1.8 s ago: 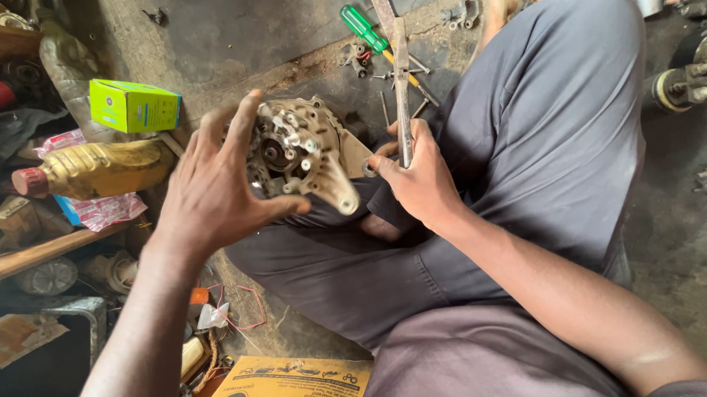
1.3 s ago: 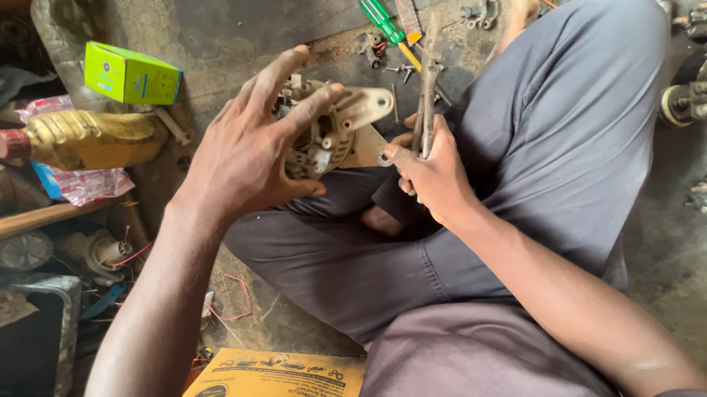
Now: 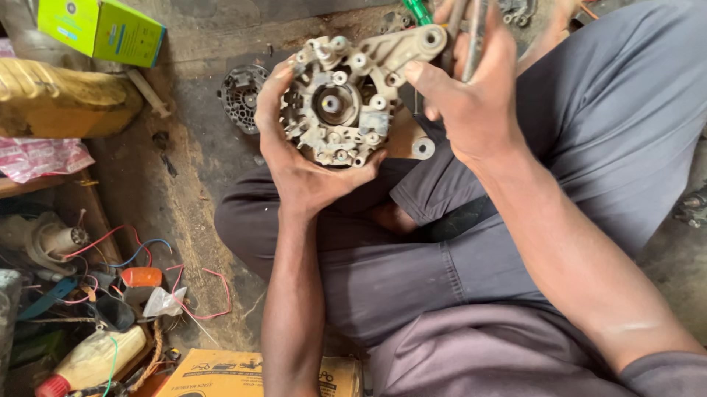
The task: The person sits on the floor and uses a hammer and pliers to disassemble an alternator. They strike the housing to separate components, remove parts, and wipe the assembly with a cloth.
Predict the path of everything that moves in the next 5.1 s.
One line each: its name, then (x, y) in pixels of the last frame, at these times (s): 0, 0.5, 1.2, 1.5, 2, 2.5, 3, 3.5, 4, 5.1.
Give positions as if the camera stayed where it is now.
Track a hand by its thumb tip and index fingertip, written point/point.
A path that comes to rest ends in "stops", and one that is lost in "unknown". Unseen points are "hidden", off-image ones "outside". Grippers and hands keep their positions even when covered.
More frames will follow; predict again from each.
large rusty metal pliers: (468, 28) (478, 31) (455, 115) (421, 149) (461, 145) (424, 166) (508, 104) (465, 120) (522, 36) (417, 167)
alternator rear housing with stator: (337, 105) (291, 73) (273, 56) (290, 92) (304, 95) (318, 100) (284, 123) (289, 130) (317, 137) (255, 134)
alternator front housing with rotor: (398, 135) (376, 87) (382, 69) (376, 97) (398, 108) (386, 130) (376, 151) (393, 149) (421, 115) (373, 123)
left hand: (383, 152)/(283, 79) (361, 104)/(257, 83) (356, 99)/(229, 91) (360, 109)/(239, 97) (377, 125)/(248, 93) (371, 119)/(232, 91) (337, 162)/(208, 122) (340, 170)/(222, 124) (362, 181)/(259, 122) (326, 160)/(201, 147)
right hand: (404, 43)/(441, 7) (425, 110)/(440, 79) (430, 226)/(431, 194) (419, 242)/(414, 208) (424, 241)/(417, 200) (427, 243)/(426, 217) (443, 170)/(459, 159) (403, 203)/(430, 172) (443, 117)/(463, 95) (406, 265)/(404, 220)

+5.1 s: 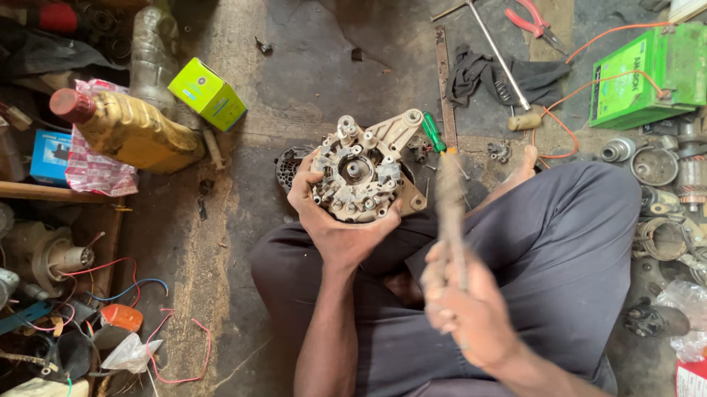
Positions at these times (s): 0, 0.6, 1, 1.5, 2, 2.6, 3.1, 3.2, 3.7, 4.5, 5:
large rusty metal pliers: (451, 221) (467, 219) (471, 217) (477, 215) (577, 188) (490, 185) (454, 146) (454, 142) (442, 137) (447, 108) (444, 110)
alternator rear housing with stator: (357, 173) (355, 169) (341, 169) (351, 176) (353, 174) (329, 196) (333, 167) (331, 166) (294, 169) (279, 170) (281, 172)
alternator front housing with rotor: (407, 195) (407, 192) (398, 187) (410, 180) (406, 182) (409, 198) (409, 180) (406, 183) (393, 182) (407, 179) (407, 177)
left hand: (395, 202)/(321, 172) (391, 196)/(311, 167) (383, 193)/(304, 171) (394, 202)/(304, 175) (391, 201)/(311, 173) (373, 235)/(269, 190) (350, 195)/(282, 160) (351, 198)/(279, 162) (254, 194)/(264, 153) (235, 200)/(259, 156) (239, 199)/(261, 158)
right hand: (437, 294)/(435, 261) (448, 296)/(446, 250) (474, 309)/(467, 261) (451, 289)/(447, 256) (497, 296)/(501, 269) (456, 215)/(463, 201) (431, 174)/(440, 163) (428, 173)/(439, 163) (430, 167)/(436, 158) (448, 134)/(464, 105) (426, 219)/(418, 139)

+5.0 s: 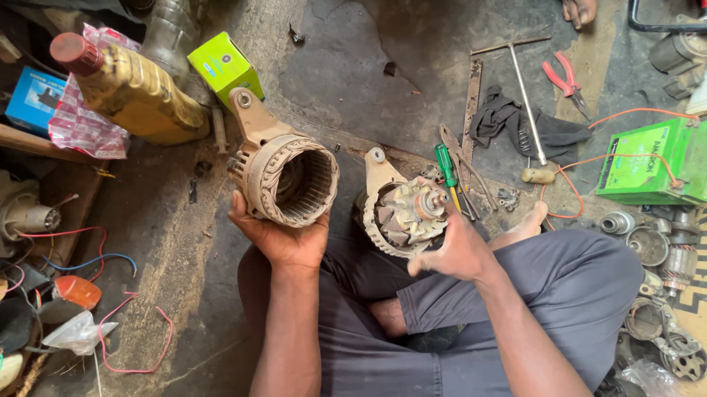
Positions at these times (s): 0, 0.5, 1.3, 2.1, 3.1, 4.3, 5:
alternator rear housing with stator: (285, 179) (299, 175) (304, 175) (365, 80) (373, 118) stops
alternator front housing with rotor: (407, 215) (409, 223) (412, 223) (403, 224) (403, 221) (423, 205) (413, 229)
left hand: (233, 197)/(267, 157) (243, 192)/(274, 156) (251, 192)/(276, 158) (384, 108)/(328, 65) (370, 146)/(348, 91) (423, 222)/(377, 132) (377, 233)/(377, 141)
right hand: (418, 267)/(431, 183) (401, 263)/(436, 187) (402, 261)/(438, 191) (469, 214)/(487, 158) (403, 250)/(440, 178) (449, 227)/(452, 162) (419, 263)/(432, 180)

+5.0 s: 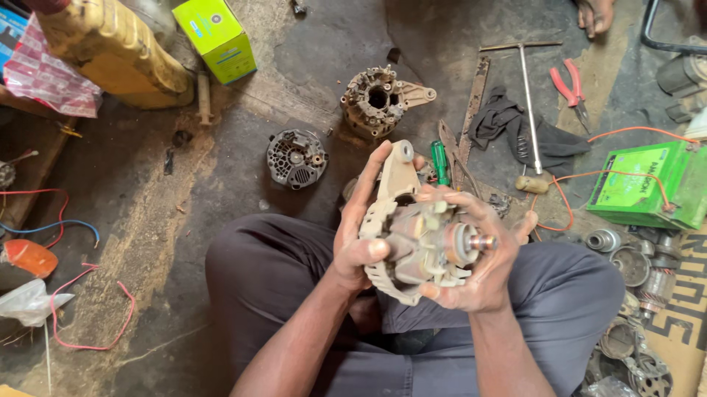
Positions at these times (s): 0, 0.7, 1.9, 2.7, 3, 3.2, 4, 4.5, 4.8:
alternator front housing with rotor: (420, 243) (424, 230) (441, 214) (452, 209) (418, 226) stops
left hand: (383, 244)/(388, 142) (424, 248)/(378, 147) (454, 263)/(430, 177) (460, 244)/(419, 151) (424, 230)/(385, 155) (423, 226)/(385, 150) (406, 208)/(381, 148) (409, 212)/(381, 149) (412, 214)/(381, 149)
right hand: (421, 280)/(443, 191) (443, 268)/(449, 177) (459, 232)/(460, 181) (467, 237)/(460, 169) (456, 261)/(435, 201) (445, 258)/(426, 195) (441, 260)/(432, 183) (444, 237)/(443, 183) (443, 232)/(442, 178)

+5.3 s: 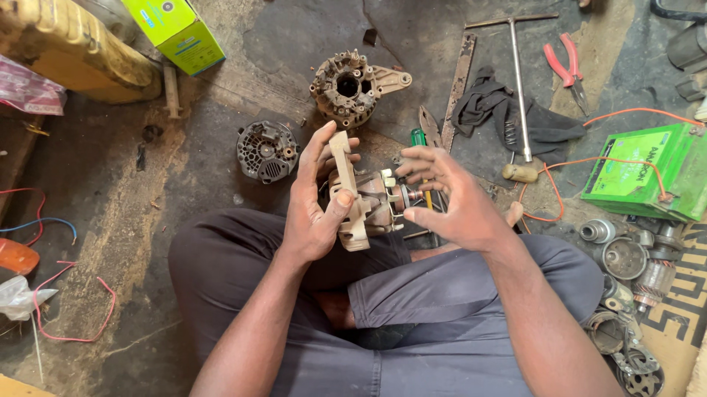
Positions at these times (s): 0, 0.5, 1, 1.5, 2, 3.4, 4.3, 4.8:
orange cloth: hidden hidden (457, 26) (480, 53) (541, 121) (441, 197) (464, 172) (491, 184)
left hand: (349, 195)/(328, 124) (349, 195)/(325, 123) (348, 197)/(326, 125) (353, 198)/(329, 126) (352, 196)/(328, 125) (350, 193)/(324, 122) (356, 205)/(312, 132) (358, 202)/(303, 130)
right hand: (405, 213)/(404, 151) (407, 217)/(400, 156) (409, 210)/(405, 152) (495, 82)/(493, 73) (493, 197)/(528, 196) (446, 199)/(440, 180) (442, 200)/(434, 186) (429, 221)/(414, 198)

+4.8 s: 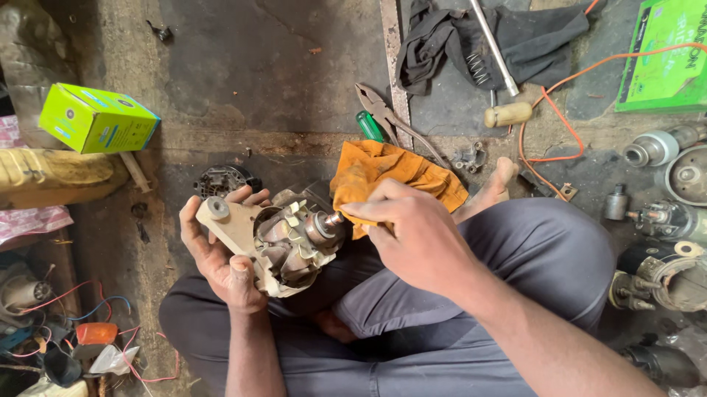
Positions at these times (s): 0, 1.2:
orange cloth: (392, 180) (369, 197)
left hand: (242, 263)/(191, 195) (246, 245)/(197, 193)

